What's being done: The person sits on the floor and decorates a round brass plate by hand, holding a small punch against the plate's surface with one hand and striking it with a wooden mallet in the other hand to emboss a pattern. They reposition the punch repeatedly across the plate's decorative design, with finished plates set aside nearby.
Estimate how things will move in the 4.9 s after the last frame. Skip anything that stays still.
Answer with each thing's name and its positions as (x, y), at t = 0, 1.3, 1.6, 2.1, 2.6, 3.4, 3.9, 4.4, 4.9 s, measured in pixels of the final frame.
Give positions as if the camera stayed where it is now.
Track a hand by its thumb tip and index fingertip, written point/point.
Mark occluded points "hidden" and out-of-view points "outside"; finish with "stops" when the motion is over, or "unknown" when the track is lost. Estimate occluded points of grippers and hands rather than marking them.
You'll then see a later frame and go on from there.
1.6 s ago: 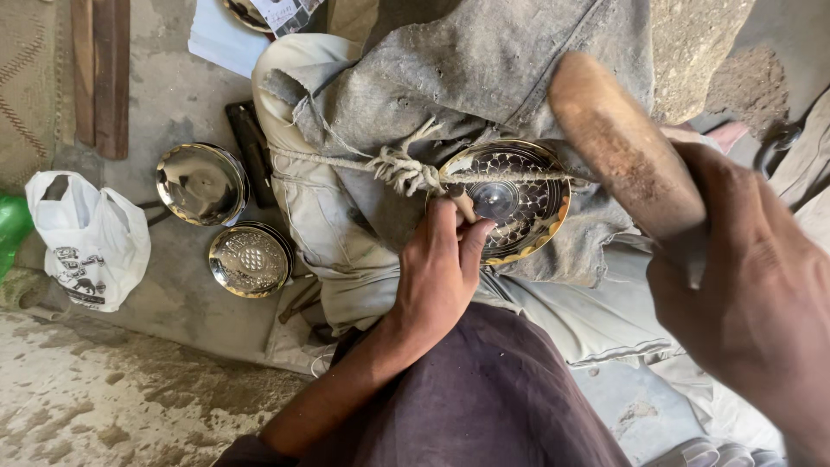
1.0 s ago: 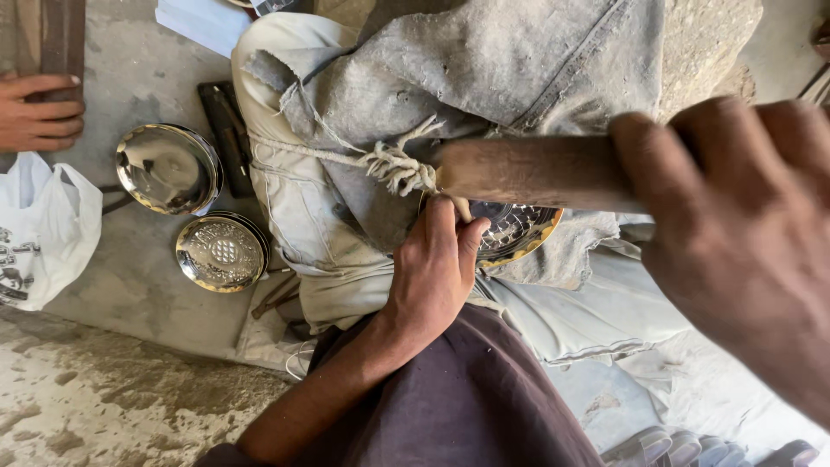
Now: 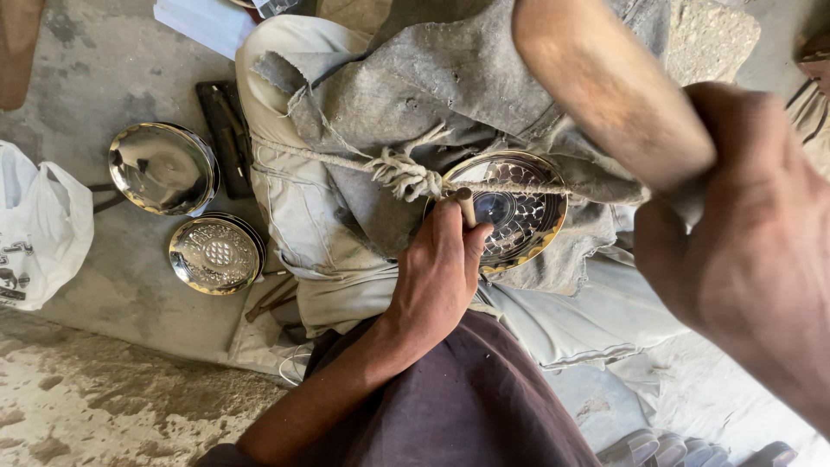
wooden mallet: (620, 93) (586, 213) (578, 157) (630, 180) (616, 182) (633, 164) (581, 191) (644, 161) (595, 188)
small metal punch: (467, 208) hidden (482, 207) (426, 204) (479, 210) (483, 202) (482, 210) stops
left hand: (488, 228)/(468, 217) (491, 233)/(477, 215) (503, 229)/(481, 221) (462, 223)/(438, 207) (492, 230)/(481, 203) (491, 225)/(482, 200) (493, 225)/(482, 204) (490, 233)/(478, 211) (489, 230)/(479, 202)
right hand: (666, 174)/(674, 117) (664, 203)/(654, 176) (689, 198)/(678, 157) (717, 212)/(712, 172) (683, 211)/(695, 165) (674, 207)/(680, 146) (664, 208)/(654, 162) (692, 224)/(722, 154) (686, 214)/(699, 161)

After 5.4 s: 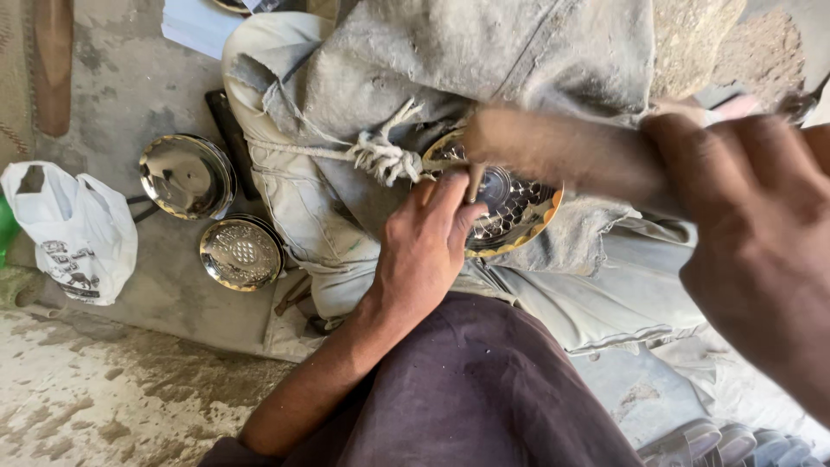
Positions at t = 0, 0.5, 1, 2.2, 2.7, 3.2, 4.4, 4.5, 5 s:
wooden mallet: (590, 156) (631, 94) (595, 160) (603, 169) (605, 80) (517, 93) (540, 134) (655, 30) (670, 32)
small metal punch: (473, 183) (476, 176) (475, 182) (439, 198) (431, 186) (432, 185) stops
left hand: (483, 205)/(471, 167) (481, 208)/(472, 168) (480, 212)/(468, 177) (463, 210)/(448, 175) (460, 206)/(432, 176) stops
right hand: (705, 167)/(685, 113) (712, 177)/(719, 109) (706, 200)/(678, 134) (710, 236)/(686, 155) (643, 178)/(661, 80) (625, 154)/(592, 53) (660, 130)/(630, 73) (678, 138)/(688, 39) (672, 140)/(691, 40)

